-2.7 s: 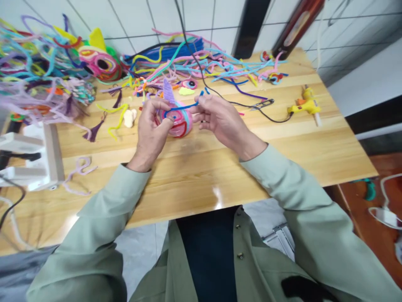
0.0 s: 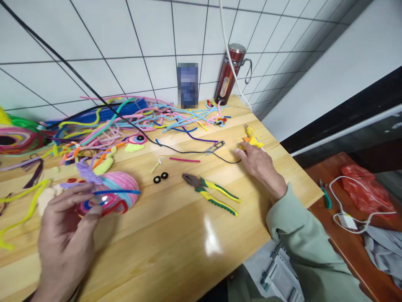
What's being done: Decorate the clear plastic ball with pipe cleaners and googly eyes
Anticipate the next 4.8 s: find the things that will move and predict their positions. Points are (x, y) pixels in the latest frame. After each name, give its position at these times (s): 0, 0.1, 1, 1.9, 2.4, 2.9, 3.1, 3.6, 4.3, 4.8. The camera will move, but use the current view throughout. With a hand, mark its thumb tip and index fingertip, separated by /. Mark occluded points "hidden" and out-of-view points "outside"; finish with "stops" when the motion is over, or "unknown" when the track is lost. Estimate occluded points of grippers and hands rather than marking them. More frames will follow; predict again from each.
yellow hot glue gun: (252, 140) (252, 140) (255, 119) (64, 229) hidden (68, 242) (64, 245) (78, 235) (86, 230) (90, 225)
blue pipe cleaner: hidden (114, 191) (123, 187) (131, 185) (114, 187) (107, 189) stops
ball decorated with pink pipe cleaners and purple ears: hidden (113, 195) (113, 198) (112, 197) (108, 199) stops
right hand: (237, 149)/(238, 147) (240, 148)/(241, 148) (252, 130)/(251, 125) (151, 199)/(152, 183) (118, 223)/(140, 202) (139, 203)/(152, 195) (137, 207)/(156, 200) (142, 202)/(150, 195) (144, 200)/(151, 194) (145, 200)/(155, 192)

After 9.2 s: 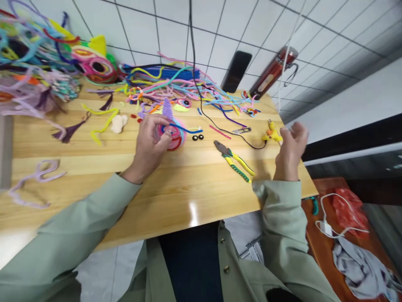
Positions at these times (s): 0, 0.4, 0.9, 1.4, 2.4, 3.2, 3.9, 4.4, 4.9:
blue pipe cleaner: (184, 129) (180, 128) (174, 129) (176, 131) (180, 136) (178, 135) (174, 132) (172, 131) (176, 133)

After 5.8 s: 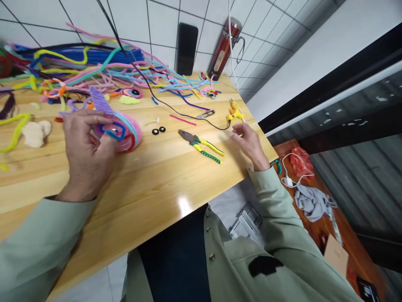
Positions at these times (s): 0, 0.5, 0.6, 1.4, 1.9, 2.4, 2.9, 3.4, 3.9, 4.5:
yellow and green pliers: (199, 143) (197, 144) (197, 143) (164, 135) (168, 126) (160, 143) (148, 147) (140, 136) (135, 136) (138, 137)
blue pipe cleaner: (117, 133) (117, 134) (117, 133) (117, 135) (120, 136) (119, 133) (119, 136) (122, 141) stops
right hand: (228, 134)/(230, 129) (199, 154)/(203, 141) (200, 153)/(204, 142) (197, 149)/(183, 158) (183, 156)/(186, 157) (178, 170)/(176, 175) (170, 172)/(177, 174) (159, 163)/(166, 169) (153, 163)/(159, 169) (153, 162)/(159, 166)

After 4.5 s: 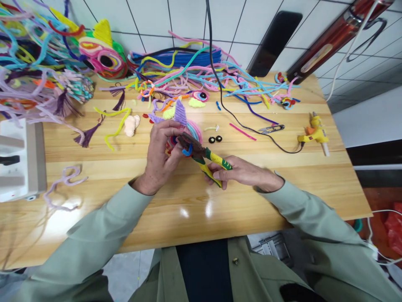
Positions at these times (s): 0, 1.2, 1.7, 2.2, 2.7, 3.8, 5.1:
yellow and green pliers: (206, 156) (207, 157) (206, 155) (205, 157) (233, 180) stops
blue pipe cleaner: (188, 152) (187, 153) (183, 153) (181, 152) (184, 148) (193, 140) (192, 138)
right hand: (209, 179)/(210, 180) (209, 178)/(215, 176) (206, 175)/(216, 174) (212, 178)/(206, 183) (238, 194)/(230, 173) (184, 141)/(206, 141) (186, 143)/(200, 143)

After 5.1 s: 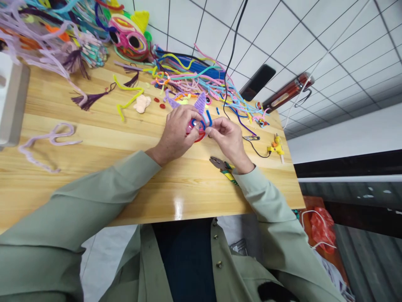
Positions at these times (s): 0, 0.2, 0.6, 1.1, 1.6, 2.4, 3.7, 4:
right hand: (202, 125)/(208, 130) (202, 134)/(202, 141) (206, 121)/(213, 130) (226, 140)/(225, 142) (206, 127)/(201, 128) (204, 129)/(200, 126) (202, 128)/(200, 128) (201, 126)/(201, 129)

